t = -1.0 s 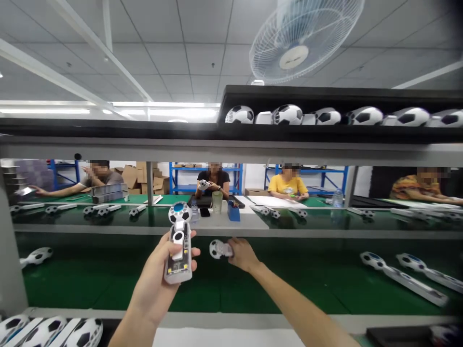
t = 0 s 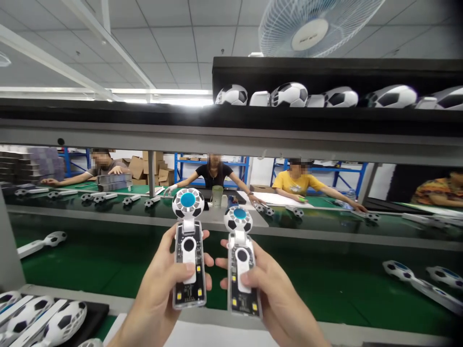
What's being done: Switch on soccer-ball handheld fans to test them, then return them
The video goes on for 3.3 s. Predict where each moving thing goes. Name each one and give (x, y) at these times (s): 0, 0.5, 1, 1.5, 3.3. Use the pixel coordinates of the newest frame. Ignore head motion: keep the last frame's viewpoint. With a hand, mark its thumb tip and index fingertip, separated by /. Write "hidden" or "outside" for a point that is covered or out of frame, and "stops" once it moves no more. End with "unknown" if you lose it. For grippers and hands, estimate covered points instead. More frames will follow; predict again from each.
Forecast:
soccer-ball handheld fan: (189, 249) (199, 257) (199, 258) (201, 259) (175, 297)
soccer-ball handheld fan: (242, 260) hidden hidden (239, 262) (265, 296)
left hand: (199, 255)/(195, 228) (209, 279)/(203, 235) (210, 280)/(204, 236) (211, 274)/(207, 237) (185, 256)/(178, 266)
right hand: (239, 274)/(230, 239) (241, 287)/(234, 232) (243, 285)/(234, 236) (243, 276)/(237, 233) (249, 269)/(248, 265)

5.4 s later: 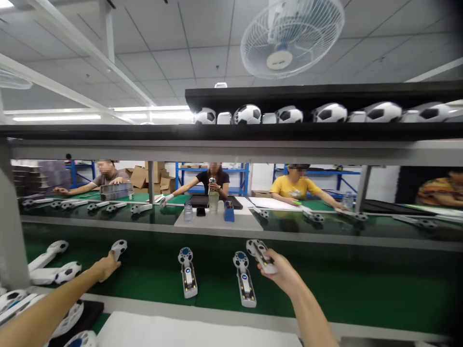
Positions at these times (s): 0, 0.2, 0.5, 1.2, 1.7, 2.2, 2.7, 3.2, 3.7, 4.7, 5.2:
soccer-ball handheld fan: (262, 256) (262, 240) (264, 232) (211, 255) (229, 244) (229, 240) (226, 242) (261, 259) (303, 279) (217, 269) (305, 286)
soccer-ball handheld fan: hidden (128, 254) (172, 231) (156, 231) (136, 235) (133, 241) (134, 240) (101, 253) (151, 263) (200, 274) (200, 274)
soccer-ball handheld fan: (55, 275) (55, 275) (55, 275) (55, 275) (55, 275) (55, 275) (55, 275) (55, 275) (55, 275) (116, 283) (124, 303)
right hand: (259, 248)/(257, 255) (261, 235)/(259, 240) (266, 239)/(258, 228) (213, 267)/(200, 248) (216, 266)/(223, 230) (217, 254)/(220, 231) (213, 254)/(216, 232) unknown

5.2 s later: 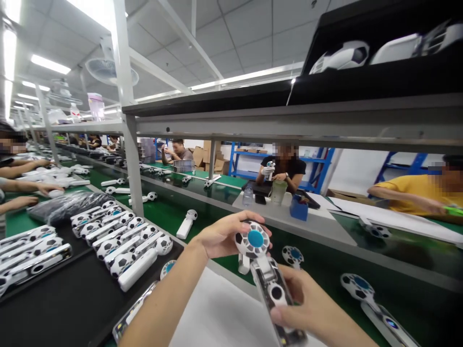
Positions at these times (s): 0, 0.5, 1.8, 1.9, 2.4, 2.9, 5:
soccer-ball handheld fan: (268, 280) (359, 273) (426, 271) (409, 267) (367, 261) (372, 266) (350, 305)
soccer-ball handheld fan: (187, 225) (193, 227) (283, 242) (281, 242) (285, 249) (284, 252) (248, 250)
left hand: (258, 225)/(267, 222) (207, 222)/(203, 219) (302, 267)/(282, 221) (302, 269)/(276, 218) (313, 290)/(291, 230) (313, 284)/(287, 229) (258, 239)/(254, 238)
right hand: (268, 303)/(259, 280) (340, 258)/(315, 244) (385, 283)/(363, 231) (376, 283)/(364, 231) (354, 291)/(340, 230) (361, 283)/(341, 231) (328, 267)/(326, 266)

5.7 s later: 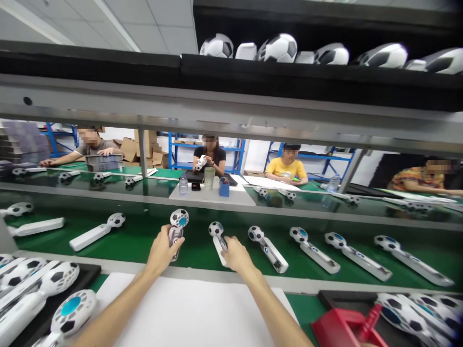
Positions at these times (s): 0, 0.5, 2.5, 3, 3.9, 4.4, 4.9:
soccer-ball handheld fan: (220, 244) (223, 245) (303, 258) stops
soccer-ball handheld fan: (177, 232) (214, 239) stops
soccer-ball handheld fan: (98, 232) (98, 232) hidden (257, 216) (265, 217) (221, 219) (225, 218)
soccer-ball handheld fan: (35, 228) (35, 228) (124, 227) (136, 247) (192, 210) (140, 207) (150, 209)
left hand: (182, 237)/(175, 229) (160, 217)/(156, 211) (125, 217)/(124, 215) (139, 243)/(135, 250) (188, 224)/(200, 217) (194, 234)/(191, 218) (196, 237)/(192, 222)
right hand: (221, 248)/(224, 243) (226, 237)/(223, 233) unknown

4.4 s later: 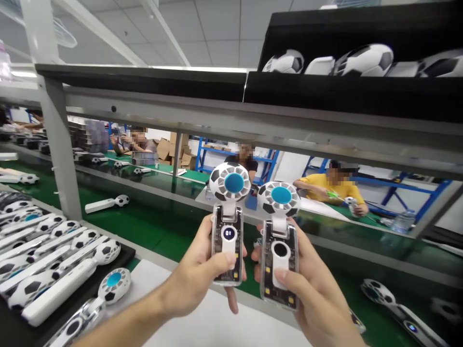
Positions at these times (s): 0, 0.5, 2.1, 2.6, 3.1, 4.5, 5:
soccer-ball handheld fan: (280, 246) (282, 245) (284, 246) (281, 246) (293, 248) hidden hidden
soccer-ball handheld fan: (229, 225) (229, 227) (205, 248) (199, 231) (196, 222) (208, 243) (217, 247)
soccer-ball handheld fan: (107, 203) (107, 203) (107, 203) (107, 203) (107, 203) (107, 203) (159, 241)
left hand: (238, 250)/(233, 232) (240, 254)/(234, 236) (226, 240)/(210, 224) unknown
right hand: (276, 257)/(278, 219) (277, 266)/(280, 218) (278, 266)/(286, 219) (275, 278)/(284, 217) (287, 269)/(289, 220) unknown

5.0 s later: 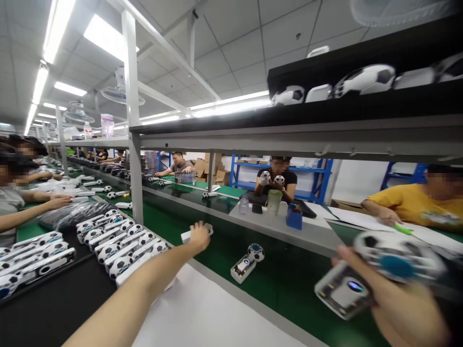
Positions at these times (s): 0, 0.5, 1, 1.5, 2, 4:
soccer-ball handheld fan: hidden (325, 297) (333, 293) (351, 300) stops
soccer-ball handheld fan: (197, 233) (229, 228) hidden (299, 253) (299, 263) (306, 270)
left hand: (215, 238)/(213, 230) (231, 224)/(231, 226) (259, 239)/(282, 249) (289, 300)/(283, 257) (293, 315)/(273, 255) (248, 249)/(254, 250)

